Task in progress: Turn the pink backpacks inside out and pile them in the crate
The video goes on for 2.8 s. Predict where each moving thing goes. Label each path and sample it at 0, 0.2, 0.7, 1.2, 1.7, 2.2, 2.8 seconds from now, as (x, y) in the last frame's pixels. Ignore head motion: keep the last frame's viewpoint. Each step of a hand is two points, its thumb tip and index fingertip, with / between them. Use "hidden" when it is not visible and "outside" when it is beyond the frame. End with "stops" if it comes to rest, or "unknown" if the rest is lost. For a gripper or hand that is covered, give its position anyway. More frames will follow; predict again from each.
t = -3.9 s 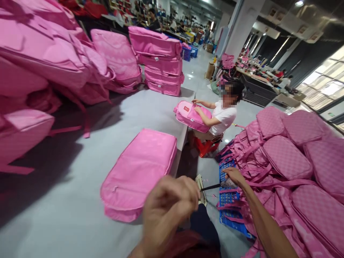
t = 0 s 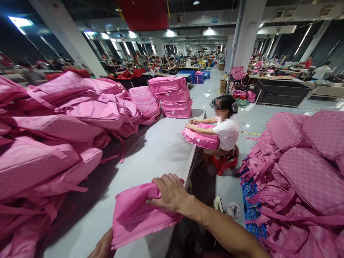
pink backpack: (146, 211) (147, 214) (152, 217) (139, 231) (123, 233) (126, 211) (132, 209)
right hand: (144, 204)/(153, 185) (144, 207)/(156, 189) (152, 207)/(165, 192) (149, 214)/(163, 199) (150, 202)/(162, 193) (142, 190)/(156, 180) (147, 180)/(161, 172)

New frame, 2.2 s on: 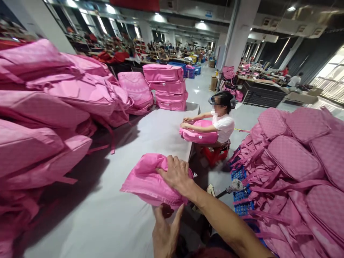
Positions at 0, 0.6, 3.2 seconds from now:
pink backpack: (155, 181) (159, 178) (226, 222)
left hand: (180, 205)/(168, 207) (178, 202)/(170, 198) (224, 248)/(229, 245)
right hand: (156, 170)/(167, 162) (160, 160)/(171, 155) (265, 234)/(253, 212)

